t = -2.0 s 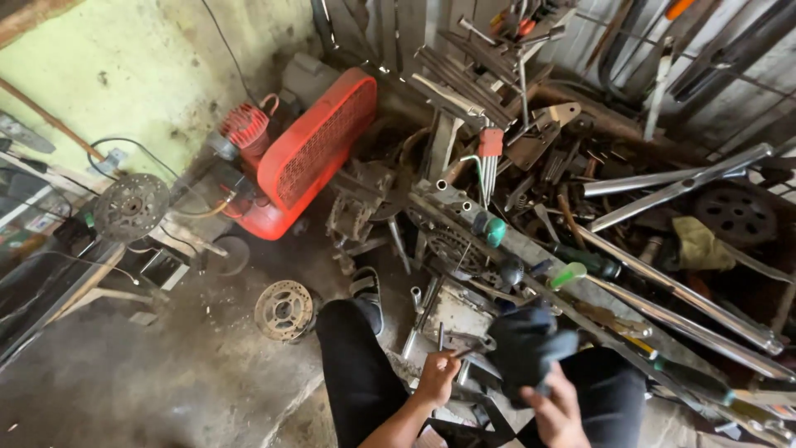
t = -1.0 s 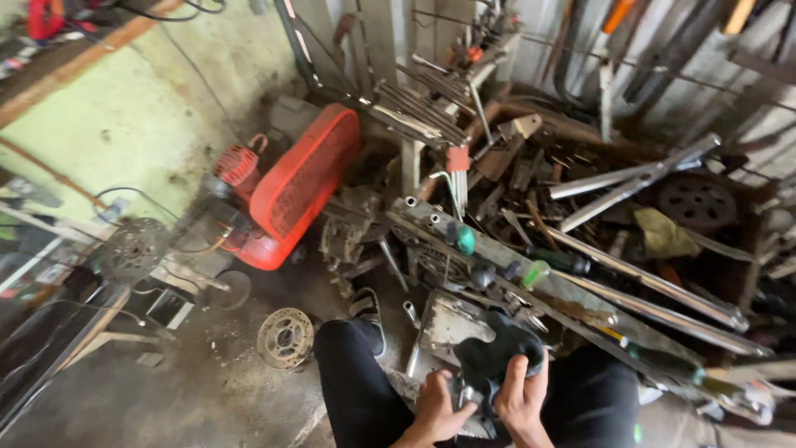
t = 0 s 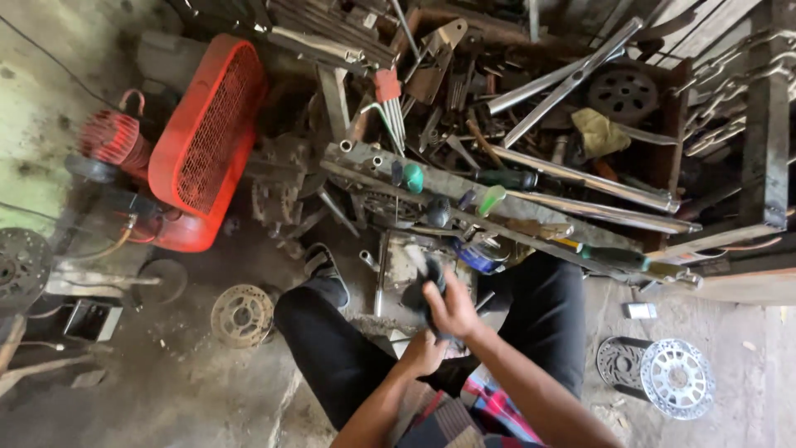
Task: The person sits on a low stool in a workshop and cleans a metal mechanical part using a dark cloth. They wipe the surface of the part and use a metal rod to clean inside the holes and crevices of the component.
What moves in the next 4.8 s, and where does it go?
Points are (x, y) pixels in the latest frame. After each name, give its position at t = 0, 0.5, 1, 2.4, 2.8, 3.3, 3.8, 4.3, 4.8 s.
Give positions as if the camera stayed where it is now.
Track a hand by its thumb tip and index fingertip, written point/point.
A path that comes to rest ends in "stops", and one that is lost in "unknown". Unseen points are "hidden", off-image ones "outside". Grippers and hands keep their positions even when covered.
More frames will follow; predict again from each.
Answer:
dark cloth: (427, 292) (424, 303) (421, 312) (412, 290) (424, 289) (435, 289) (471, 267) (432, 254) (433, 283)
metal T-handle socket wrench: (427, 292) (404, 263) (380, 282) (358, 293) (387, 295) (417, 314) (410, 291) (403, 284) (410, 282)
left hand: (449, 336)/(445, 327) (436, 331)/(436, 328) (358, 278)/(383, 274) (295, 285)/(318, 287) (348, 276)/(361, 276) (408, 299)/(416, 298) (382, 292)/(392, 306) (401, 290)/(406, 296) (411, 292)/(408, 302)
right hand: (426, 285)/(427, 274) (420, 296)/(430, 293) (413, 311)/(424, 306) (423, 296)/(425, 270) (434, 276)/(430, 263) (465, 265)/(449, 266) (492, 259)/(482, 249) (424, 271)/(429, 251) (437, 271)/(443, 257)

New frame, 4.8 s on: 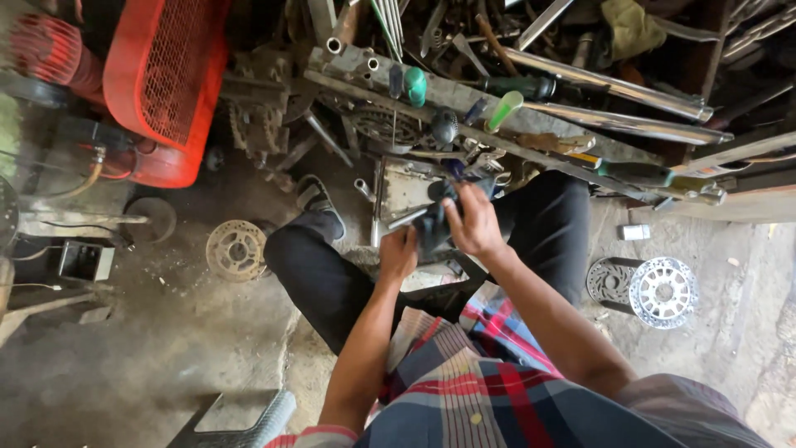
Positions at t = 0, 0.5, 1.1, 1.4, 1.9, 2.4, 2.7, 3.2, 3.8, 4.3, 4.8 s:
dark cloth: (439, 218) (428, 227) (482, 207) (450, 209) (465, 195) (449, 222) (472, 263) (472, 261) (461, 249) (423, 258) (421, 274)
metal T-handle socket wrench: (413, 218) (421, 230) (428, 207) (422, 215) (422, 213) (425, 214) (421, 218) (427, 217) (425, 206) (392, 229) (405, 233)
left hand: (415, 228)/(413, 239) (438, 236)/(435, 228) (427, 219)/(412, 248) (430, 226)/(416, 248) (420, 222)/(409, 247) (423, 227)/(416, 238) (421, 235)/(414, 241) (427, 231)/(418, 245) (412, 220)/(404, 242) (399, 213)/(406, 228) (416, 228)/(411, 249)
right hand: (442, 204)/(448, 188) (442, 215)/(444, 204) (534, 194)/(514, 182) (474, 205)/(466, 190) (482, 182)/(477, 173) (456, 219)/(457, 202) (456, 219)/(447, 238) (457, 218)/(448, 236) (456, 217)/(457, 235) (423, 267)/(428, 246) (430, 276)/(419, 256)

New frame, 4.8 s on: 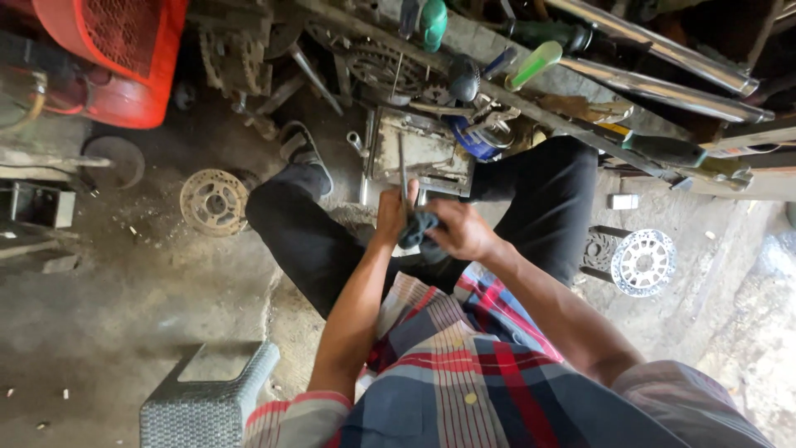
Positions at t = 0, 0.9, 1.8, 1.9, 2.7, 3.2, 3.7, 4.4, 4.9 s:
dark cloth: (420, 231) (420, 198) (435, 173) (426, 172) (435, 186) (431, 175) (473, 153) (394, 192) (401, 159)
metal T-handle socket wrench: (404, 187) (409, 200) (430, 211) (432, 214) (431, 235) (410, 219) (419, 200) (389, 182) (403, 194)
left hand: (415, 182)/(408, 205) (424, 188)/(426, 175) (431, 201)/(431, 204) (428, 204)/(428, 203) (437, 227)/(440, 219) (415, 223)/(415, 235) (400, 223)/(400, 229) (382, 214)/(387, 228) (394, 216)/(396, 235)
right hand: (429, 235)/(420, 212) (407, 172)/(416, 153) (443, 168)/(446, 156) (434, 174)/(436, 160) (466, 151)/(447, 154) (463, 145)/(454, 145) (503, 152)/(503, 147) (395, 180)/(392, 174) (410, 143)/(397, 136)

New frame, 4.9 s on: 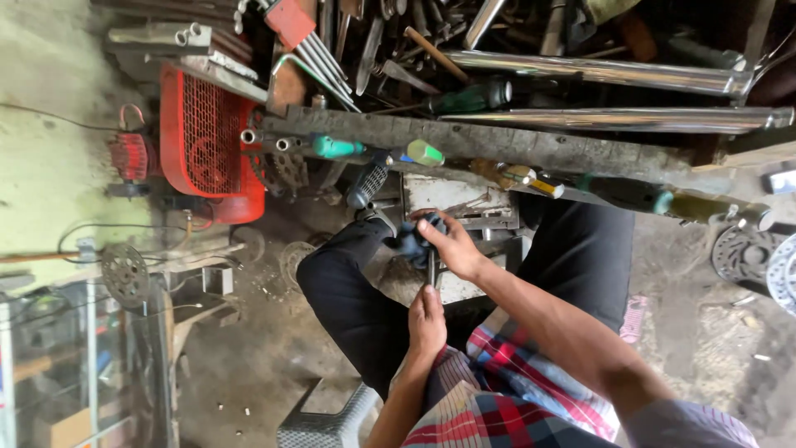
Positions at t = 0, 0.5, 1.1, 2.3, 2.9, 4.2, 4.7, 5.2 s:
dark cloth: (417, 240) (447, 212) (438, 228) (443, 231) (424, 243) (437, 220) (459, 203) (450, 231)
right hand: (420, 226)/(412, 218) (475, 189)/(459, 190) (440, 202)/(431, 208) (441, 219)/(438, 205) (451, 212)/(419, 223) (426, 244)/(432, 210) (457, 193)/(473, 185) (445, 223)/(441, 214)

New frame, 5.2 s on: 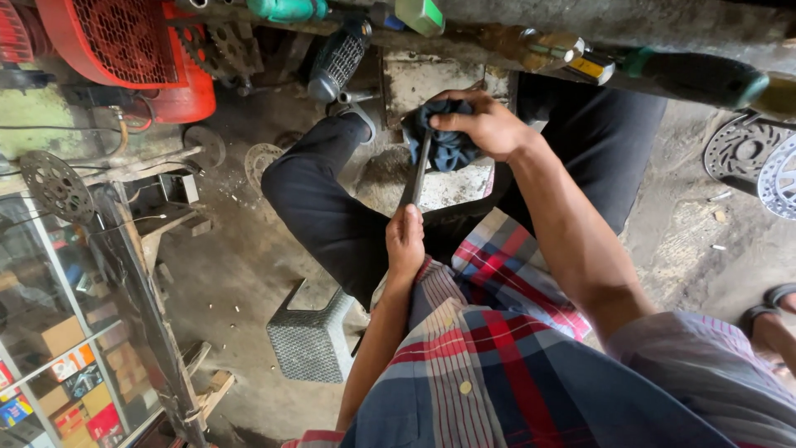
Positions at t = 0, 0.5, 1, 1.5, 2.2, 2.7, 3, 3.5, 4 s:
dark cloth: (439, 134) (445, 144) (408, 129) (417, 120) (418, 151) (436, 180) (476, 139) (444, 137) (433, 137)
metal T-handle socket wrench: (419, 172) (420, 176) (414, 160) (386, 153) (380, 152) (409, 179) (386, 148) (388, 155) (396, 168)
left hand: (411, 207)/(421, 222) (412, 208)/(423, 222) (410, 194)/(425, 208) (394, 181)/(414, 192) (422, 183)/(406, 181) (401, 176)/(386, 179) (368, 163)/(356, 173) (368, 177)/(361, 185) (392, 190)/(384, 213)
right hand: (433, 124)/(428, 112) (432, 120)/(422, 117) (431, 105)/(400, 98) (412, 126)/(420, 101) (405, 160)/(411, 132) (420, 179)/(425, 161) (494, 104)/(482, 111) (441, 131)/(440, 104) (421, 138)/(421, 125)

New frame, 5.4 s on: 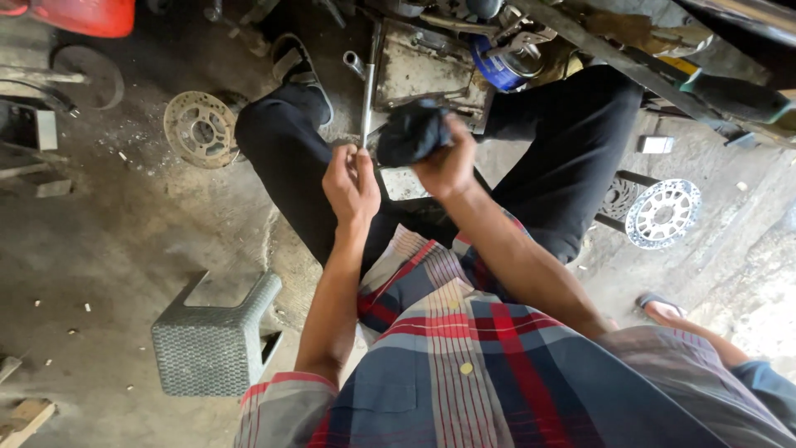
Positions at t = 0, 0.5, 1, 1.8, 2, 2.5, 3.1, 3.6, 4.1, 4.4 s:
dark cloth: (412, 132) (394, 150) (374, 134) (419, 158) (408, 152) (413, 105) (439, 72) (446, 73) (454, 66) (468, 71)
metal T-handle socket wrench: (367, 118) (374, 125) (383, 122) (397, 114) (395, 124) (424, 167) (403, 154) (385, 145) (389, 158) (383, 171)
left hand: (363, 149)/(360, 154) (370, 156)/(363, 157) (382, 160)/(375, 158) (405, 150)/(403, 153) (421, 166)/(413, 169) (427, 203)/(424, 205) (295, 186)/(318, 190) (276, 183)/(294, 190) (269, 183)/(287, 194) (259, 181)/(283, 189)
right hand: (454, 113)/(418, 110) (419, 118)/(401, 135) (395, 136)/(370, 145) (413, 163)/(420, 143) (409, 163)/(420, 143) (430, 91)/(422, 88) (482, 60)/(447, 47) (490, 63)/(446, 49) (513, 68)/(456, 52) (494, 55)/(465, 54)

